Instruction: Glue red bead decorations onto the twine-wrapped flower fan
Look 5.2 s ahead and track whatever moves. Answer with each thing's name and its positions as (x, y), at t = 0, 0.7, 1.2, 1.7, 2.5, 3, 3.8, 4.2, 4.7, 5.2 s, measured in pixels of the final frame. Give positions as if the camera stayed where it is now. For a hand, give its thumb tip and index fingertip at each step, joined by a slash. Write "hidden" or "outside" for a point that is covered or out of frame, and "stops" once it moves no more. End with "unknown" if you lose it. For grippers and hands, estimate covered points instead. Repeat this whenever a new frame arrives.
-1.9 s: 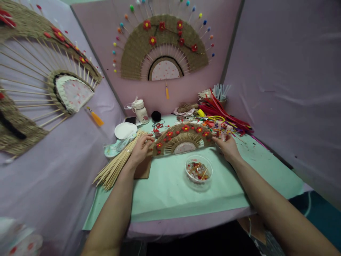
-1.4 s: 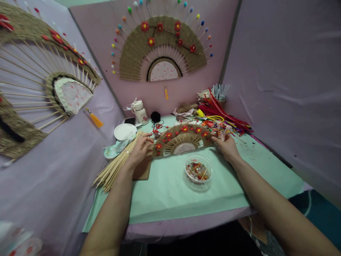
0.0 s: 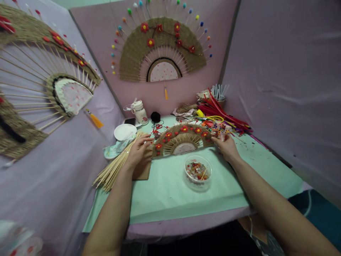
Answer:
left hand: (149, 142)/(153, 140) (150, 142)/(151, 143) (148, 149)/(148, 144) (152, 152)/(150, 149) (149, 150)/(149, 150) (149, 150)/(149, 150) (149, 149)/(150, 149) stops

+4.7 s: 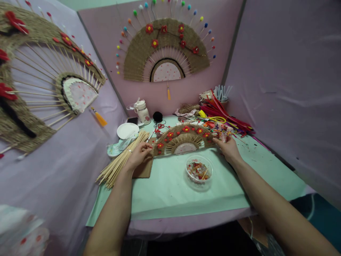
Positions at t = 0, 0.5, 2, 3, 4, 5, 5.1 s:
left hand: (151, 149)/(152, 148) (151, 147)/(152, 146) (152, 146)/(145, 136) (152, 147)/(145, 136) (151, 146)/(145, 136) (152, 144)/(149, 138) (152, 144)/(149, 138)

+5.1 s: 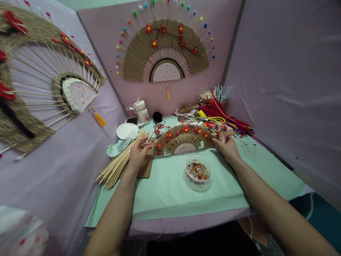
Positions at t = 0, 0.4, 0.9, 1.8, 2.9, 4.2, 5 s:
small clear bag of colorful beads: (224, 131) (224, 131) (224, 131) (224, 131) (226, 133) (228, 129) (232, 129)
left hand: (151, 144)/(149, 138) (151, 145)/(147, 135) (150, 145)/(145, 135) (145, 141)/(144, 135) (144, 144)/(144, 143) (141, 142)/(142, 140) (198, 162)/(199, 165)
right hand: (212, 138)/(215, 135) (212, 138)/(214, 135) (212, 138)/(214, 135) (212, 138)/(214, 135) (213, 138)/(214, 136) (217, 135)/(218, 132) (220, 134)/(221, 131)

